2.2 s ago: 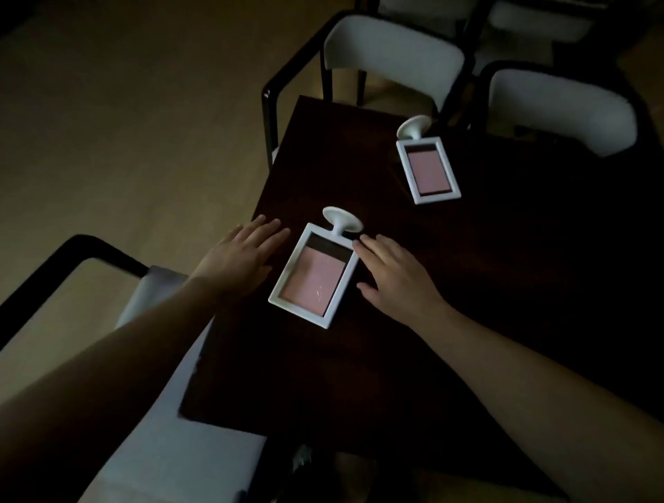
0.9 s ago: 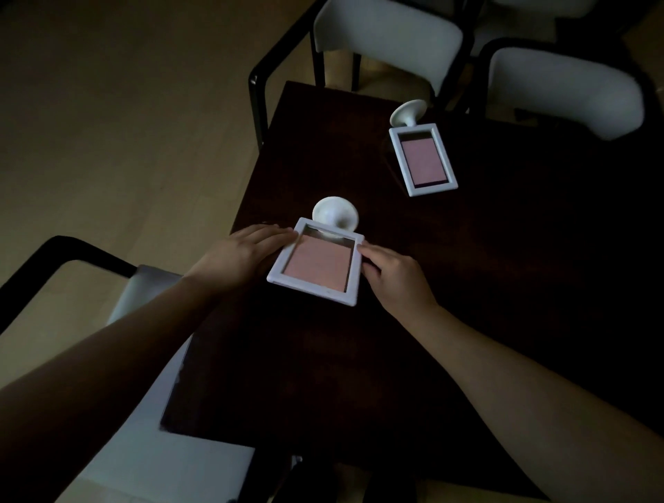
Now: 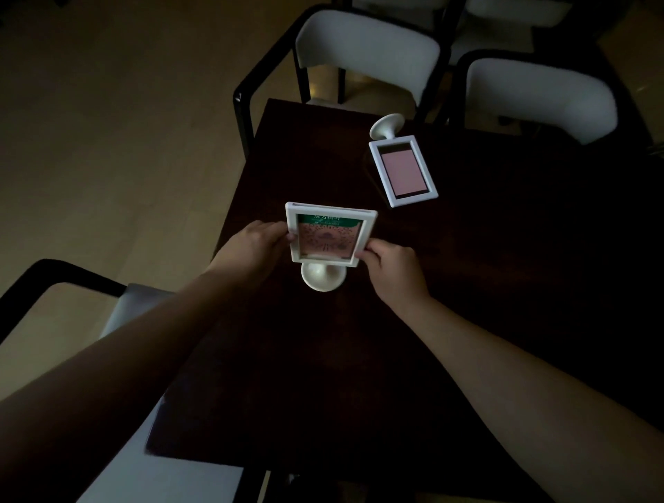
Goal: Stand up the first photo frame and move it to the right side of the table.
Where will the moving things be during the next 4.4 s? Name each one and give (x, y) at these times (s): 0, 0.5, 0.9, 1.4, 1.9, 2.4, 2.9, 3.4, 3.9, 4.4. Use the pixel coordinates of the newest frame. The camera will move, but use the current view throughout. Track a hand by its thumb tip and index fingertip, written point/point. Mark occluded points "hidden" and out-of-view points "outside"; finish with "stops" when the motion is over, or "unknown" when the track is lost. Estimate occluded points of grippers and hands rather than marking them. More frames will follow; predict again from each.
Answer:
white photo frame with pink and green card: (328, 239) (329, 237) (329, 237) (329, 236) (345, 239) (408, 254) (474, 273) (552, 294) (606, 299) (656, 297)
left hand: (289, 234)/(289, 240) (291, 276)/(271, 243) (318, 312)/(294, 264) (321, 319)/(311, 273) (332, 319)/(326, 275) (386, 332)/(385, 287) (454, 353)/(454, 306) (529, 373)/(529, 324) (575, 370)/(578, 323) (616, 358)/(622, 315)
right hand: (362, 251)/(360, 253) (368, 271)/(367, 257) (347, 300)/(347, 269) (334, 313)/(330, 277) (346, 312)/(347, 279) (399, 324)/(401, 292) (466, 345)/(468, 311) (544, 367)/(545, 333) (587, 368)/(593, 335) (630, 357)/(635, 329)

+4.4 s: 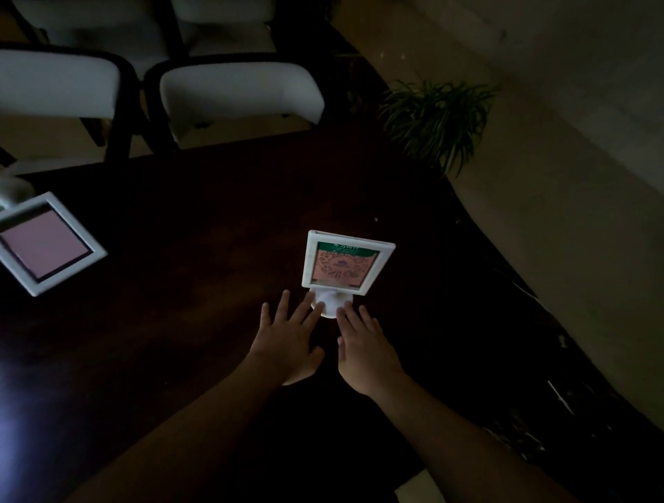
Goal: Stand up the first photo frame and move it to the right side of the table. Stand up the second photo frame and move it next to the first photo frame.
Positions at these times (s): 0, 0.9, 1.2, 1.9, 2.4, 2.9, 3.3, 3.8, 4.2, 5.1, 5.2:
white photo frame with pink and green card: (343, 267) (404, 222) (408, 214) (408, 209) (417, 216) stops
white photo frame with pink card: (44, 243) (44, 243) (44, 243) (44, 243) (44, 243) (44, 243) (44, 243) (44, 243) (39, 242) (45, 283) (49, 292)
left hand: (323, 347)/(322, 299) (400, 287)/(394, 248) (403, 277)/(397, 240) (396, 273)/(390, 237) (374, 275)/(353, 237) (272, 300)/(233, 263) (93, 348)/(43, 303) outside outside outside outside
right hand: (339, 337)/(340, 304) (412, 280)/(411, 255) (414, 272)/(413, 247) (405, 269)/(410, 244) (387, 269)/(389, 242) (304, 278)/(306, 239) (164, 307)/(176, 259) outside/(22, 246) (1, 284)/(39, 217) (60, 323)/(33, 254) (72, 328)/(32, 263)

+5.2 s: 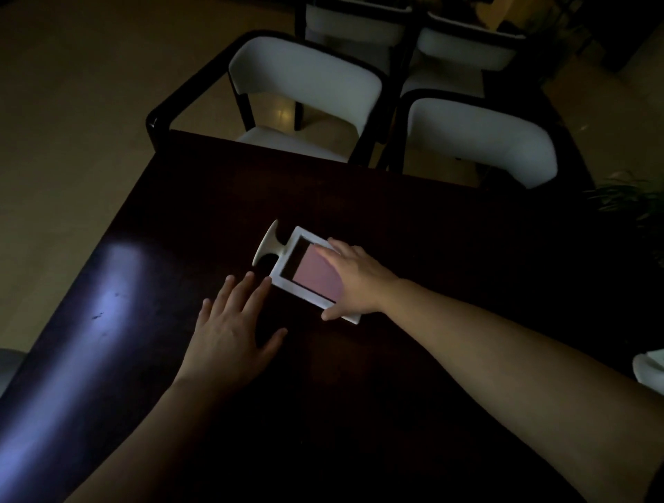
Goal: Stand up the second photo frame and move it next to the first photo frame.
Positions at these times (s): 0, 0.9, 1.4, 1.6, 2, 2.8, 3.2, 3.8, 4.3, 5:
white photo frame with pink card: (316, 273) (342, 301) (346, 301) (349, 297) (354, 274) (323, 297) (319, 291) (329, 295) (334, 300) (347, 301)
left hand: (286, 329)/(266, 271) (323, 365)/(314, 307) (318, 355)/(306, 312) (321, 351)/(305, 311) (327, 355)/(308, 313) (325, 359)/(297, 327) (315, 353)/(295, 317) (302, 345)/(285, 309) (298, 368)/(288, 333) (325, 392)/(325, 335)
right hand: (326, 316)/(318, 243) (380, 314)/(354, 257) (355, 323)/(353, 324) (358, 316)/(357, 312) (366, 306)/(374, 302) (339, 361)/(338, 332) (357, 348)/(330, 310) (350, 381)/(339, 334) (343, 385)/(342, 341) (337, 395)/(343, 346)

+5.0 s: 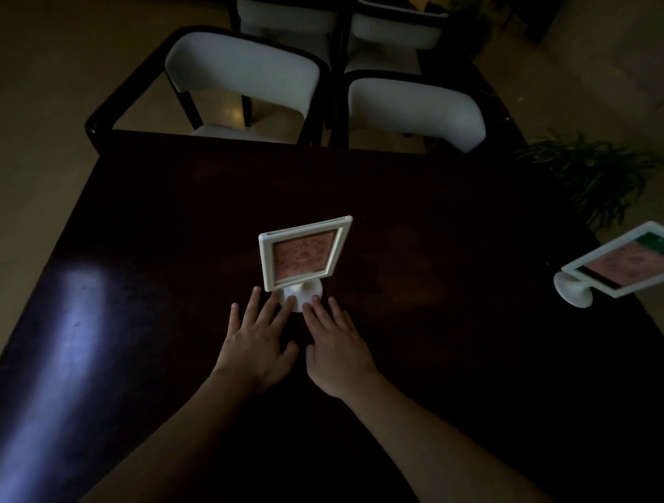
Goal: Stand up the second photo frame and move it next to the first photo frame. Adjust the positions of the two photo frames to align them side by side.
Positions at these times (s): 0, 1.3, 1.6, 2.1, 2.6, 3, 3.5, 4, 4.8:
white photo frame with pink and green card: (626, 262) (626, 262) (626, 262) (626, 262) (626, 262) (626, 262) (600, 260) (594, 256) (587, 252)
white photo frame with pink card: (303, 256) (493, 251) (524, 251) (555, 252) (578, 254) stops
left hand: (295, 339)/(290, 292) (479, 325)/(467, 284) (507, 324)/(493, 283) (546, 323)/(522, 284) (535, 313)/(508, 281) (590, 228)/(561, 195) (623, 238)/(618, 205) (613, 235)/(617, 222) (605, 233)/(612, 225)
right hand: (307, 341)/(307, 299) (478, 328)/(477, 291) (504, 325)/(503, 289) (533, 326)/(530, 290) (579, 311)/(571, 285) outside outside outside/(659, 230) outside/(651, 225)

